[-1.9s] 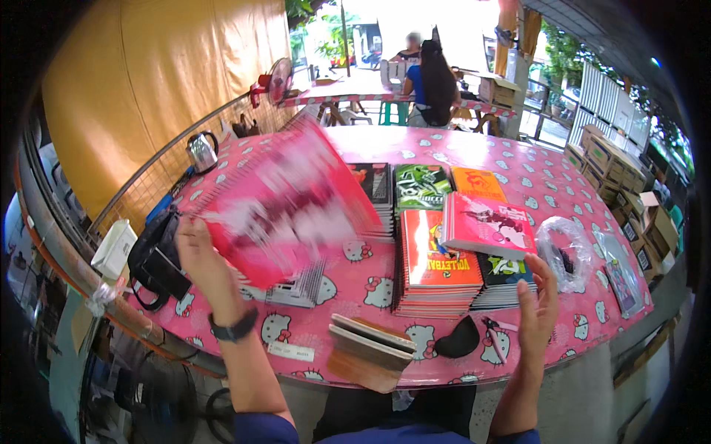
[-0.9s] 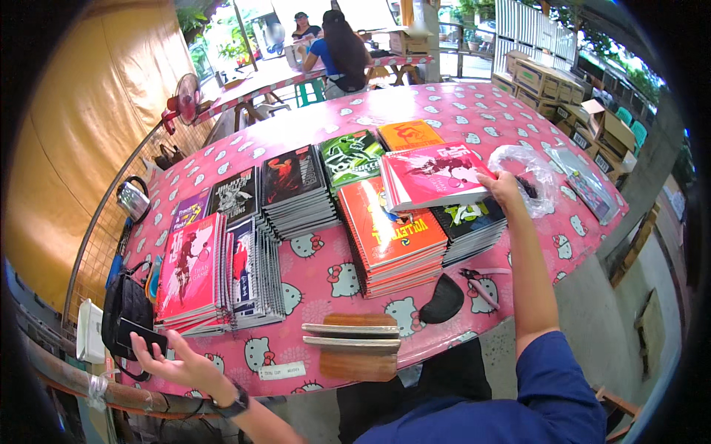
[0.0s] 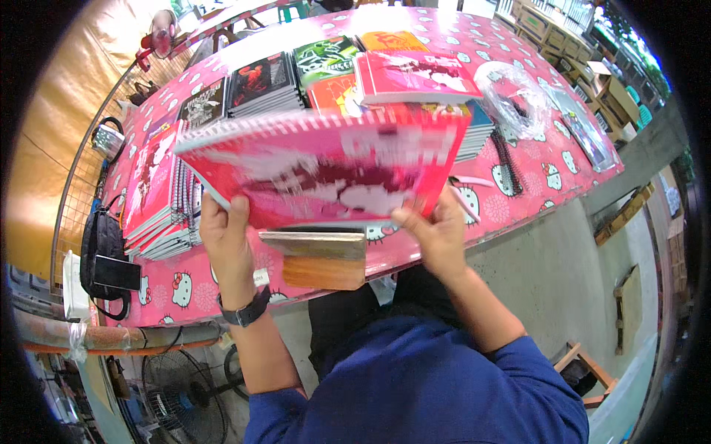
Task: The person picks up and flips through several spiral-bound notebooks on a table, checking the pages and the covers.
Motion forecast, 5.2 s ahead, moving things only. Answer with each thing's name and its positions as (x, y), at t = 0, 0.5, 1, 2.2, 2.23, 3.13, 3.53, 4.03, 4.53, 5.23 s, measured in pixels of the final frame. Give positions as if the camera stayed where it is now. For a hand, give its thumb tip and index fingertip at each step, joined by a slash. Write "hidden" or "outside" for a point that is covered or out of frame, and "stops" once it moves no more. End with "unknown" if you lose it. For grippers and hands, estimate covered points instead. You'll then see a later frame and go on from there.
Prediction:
pink tennis-cover notebook: (328, 169) (317, 212) (316, 208) (300, 242) (304, 241) (310, 231) (306, 241) (305, 209) (316, 219) (319, 217)
black spiral binding coil: hidden hidden hidden hidden hidden (508, 150) (542, 148) (463, 200) (429, 221) (413, 221)
left hand: (239, 193)/(237, 179) (248, 221)/(242, 210) (247, 218)/(239, 204) (225, 226)/(230, 216) (227, 224)/(233, 214) (244, 220)/(251, 214) (245, 228)/(253, 229) (357, 249)/(291, 198) (381, 229)/(364, 214) (365, 232)/(362, 221)
right hand: (393, 213)/(403, 189) (375, 238)/(379, 213) (371, 237)/(370, 216) (471, 163)/(472, 159) (488, 161)/(489, 157) (511, 154)/(512, 150) (528, 150)/(529, 145) (422, 210)/(411, 193) (428, 217)/(411, 202) (406, 227)/(398, 214)

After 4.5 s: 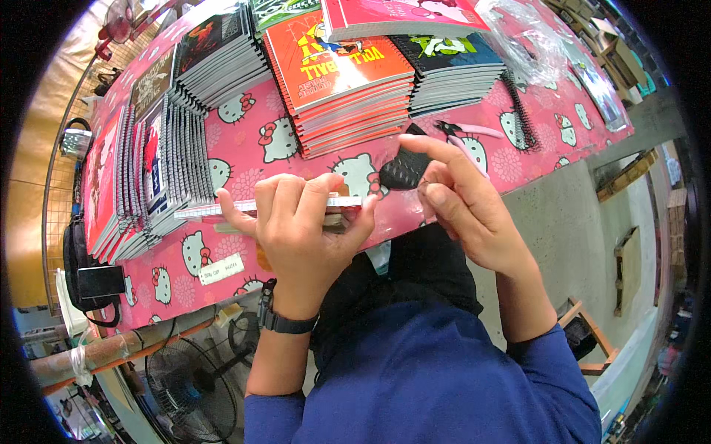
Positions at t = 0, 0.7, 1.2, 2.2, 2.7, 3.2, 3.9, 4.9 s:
pink tennis-cover notebook: (272, 205) (271, 207) (270, 211) (253, 209) (255, 212) (250, 217) (61, 276) (269, 209)
black spiral binding coil: (429, 191) (408, 191) (400, 195) (420, 223) (437, 217) (395, 225) (420, 226) (397, 219)
black rubber pad: (404, 164) (404, 164) (404, 164) (419, 187) (372, 161) (360, 203) (410, 156) (354, 189)
left hand: (365, 203)/(339, 186) (342, 212)/(336, 200) (343, 210)/(338, 196) (354, 205)/(342, 204) (354, 221)/(336, 198) (321, 224)/(301, 198) unknown
right hand: (428, 190)/(403, 167) (398, 202)/(386, 186) (403, 205)/(378, 192) (464, 178)/(406, 169) (404, 162)/(354, 164) (379, 194)/(360, 176) (416, 172)/(405, 145) (360, 224)/(342, 181)

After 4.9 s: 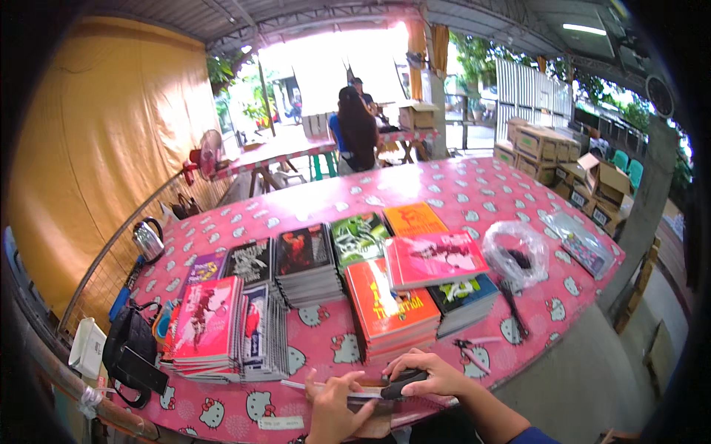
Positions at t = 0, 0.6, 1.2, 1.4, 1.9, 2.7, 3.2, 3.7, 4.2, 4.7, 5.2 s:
pink tennis-cover notebook: (339, 391) (341, 392) (348, 395) (341, 395) (338, 401) (345, 396) (346, 392) (345, 390) (342, 393) (352, 396) (382, 387)
black spiral binding coil: (425, 401) (432, 401) (426, 395) (392, 401) (408, 403) (384, 396) (369, 392) (363, 390) (352, 392) (355, 395) (392, 386)
black rubber pad: (403, 384) (398, 384) (390, 382) (377, 380) (366, 389) (345, 374) (335, 372) (322, 373) (303, 374) (406, 372) (416, 366)
left hand: (374, 404)/(358, 374) (380, 403)/(362, 378) (367, 401)/(360, 382) (355, 403)/(334, 374) (348, 406)/(323, 372) (304, 392)/(282, 372) (295, 389)/(282, 373) (289, 386)/(280, 371) (286, 388)/(281, 374) (291, 386)/(288, 376) (342, 382)/(337, 367)
right hand: (405, 402)/(394, 380) (393, 388)/(383, 375) (392, 386)/(377, 378) (370, 396)/(366, 383) (359, 395)/(354, 381) (341, 388)/(340, 379) (329, 378)/(331, 368) (317, 376)/(316, 377) (305, 376)/(306, 374) (415, 393)/(419, 378) (449, 363)/(447, 349)

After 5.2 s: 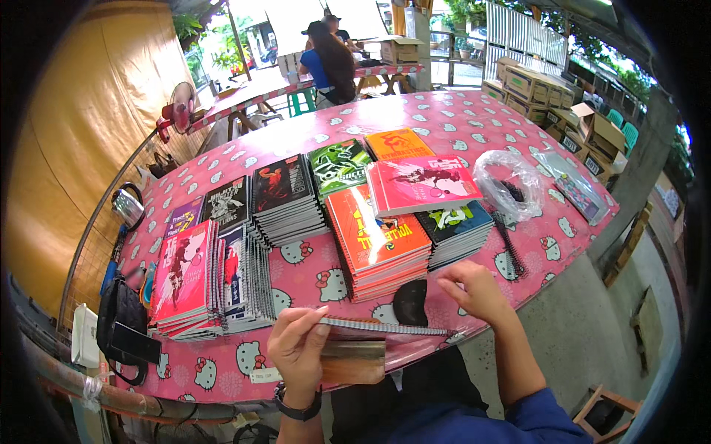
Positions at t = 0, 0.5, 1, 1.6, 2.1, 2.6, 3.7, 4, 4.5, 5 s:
pink tennis-cover notebook: (372, 329) (376, 357) (251, 293) (198, 273) (182, 269) stops
pink tennis-cover notebook: (423, 183) (423, 183) (423, 183) (423, 183) (434, 174) (366, 294) (325, 333) (315, 335) (325, 333) (329, 331)
black spiral binding coil: (383, 327) (325, 309) (249, 279) (213, 274) (208, 268) stops
black spiral binding coil: hidden hidden hidden hidden hidden hidden hidden hidden (503, 227) (547, 201)
left hand: (328, 325)/(320, 308) (380, 335)/(373, 330) (167, 258)/(179, 243) (211, 221)/(211, 219) (210, 216)/(204, 194) (300, 313)/(283, 286) (287, 340)/(273, 316) (264, 335)/(256, 311) (261, 325)/(263, 310) (275, 325)/(272, 317)
right hand: (445, 299)/(442, 283) (381, 337)/(387, 322) (468, 269)/(469, 216) (497, 173)/(502, 168) (480, 171)/(481, 171) (426, 312)/(437, 293) (369, 354)/(377, 317) (432, 307)/(435, 273) (504, 237)/(510, 233) (538, 209)/(540, 198)

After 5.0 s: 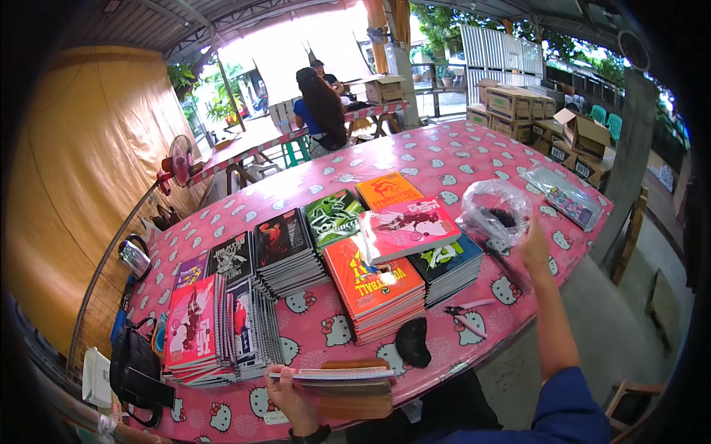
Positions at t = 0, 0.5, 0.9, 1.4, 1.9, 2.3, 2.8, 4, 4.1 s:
black spiral binding coil: (529, 222) (391, 379) (428, 337) (416, 356) (407, 360) (402, 364) (407, 368) (410, 376) (411, 376)
left hand: (281, 371)/(278, 364) (279, 367)/(280, 369) (394, 379)/(347, 349) (391, 370)/(379, 362) (395, 369)/(380, 362) (398, 371)/(380, 361) (395, 377)/(381, 361) (379, 379)/(375, 370) (379, 380)/(375, 371)
right hand: (521, 232)/(522, 221) (380, 390)/(375, 368) (425, 343)/(413, 334) (405, 364)/(393, 352) (401, 370)/(391, 360) (402, 371)/(394, 363) (401, 375)/(387, 350) (406, 377)/(394, 364) (405, 378)/(393, 365)

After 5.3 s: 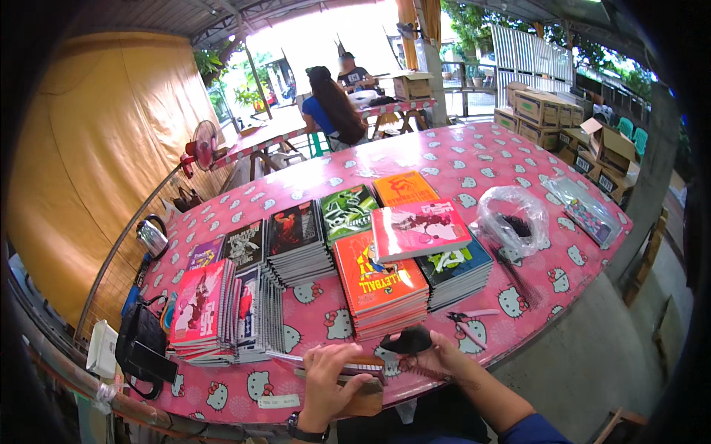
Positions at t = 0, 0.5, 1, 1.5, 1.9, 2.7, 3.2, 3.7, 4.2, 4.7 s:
pink tennis-cover notebook: (328, 363) (325, 369) (324, 371) (318, 370) (317, 369) (330, 371) (330, 371) (336, 369) (383, 365) (370, 373)
black spiral binding coil: (420, 370) (407, 380) (401, 383) (401, 379) (388, 371) (358, 372) (342, 370) (345, 369) hidden hidden
black rubber pad: (408, 341) (381, 352) (362, 361) (339, 371) (328, 365) (303, 351) (282, 359) (408, 337) (436, 333) hidden
left hand: (363, 364)/(358, 360) (352, 379)/(341, 356) (339, 379)/(317, 347) (325, 377)/(299, 344) (295, 367)/(251, 345) (276, 364)/(267, 349) (278, 365)/(269, 349) (274, 358)/(272, 346) (373, 361)/(372, 351) (376, 356)/(366, 343)
right hand: (430, 332)/(396, 333) (377, 357)/(377, 345) (366, 358)/(354, 351) (342, 361)/(337, 358) (335, 364)/(325, 359) (312, 348)/(309, 348) (290, 349)/(296, 351) (405, 362)/(403, 334) (382, 368)/(385, 347) (376, 360)/(381, 345)

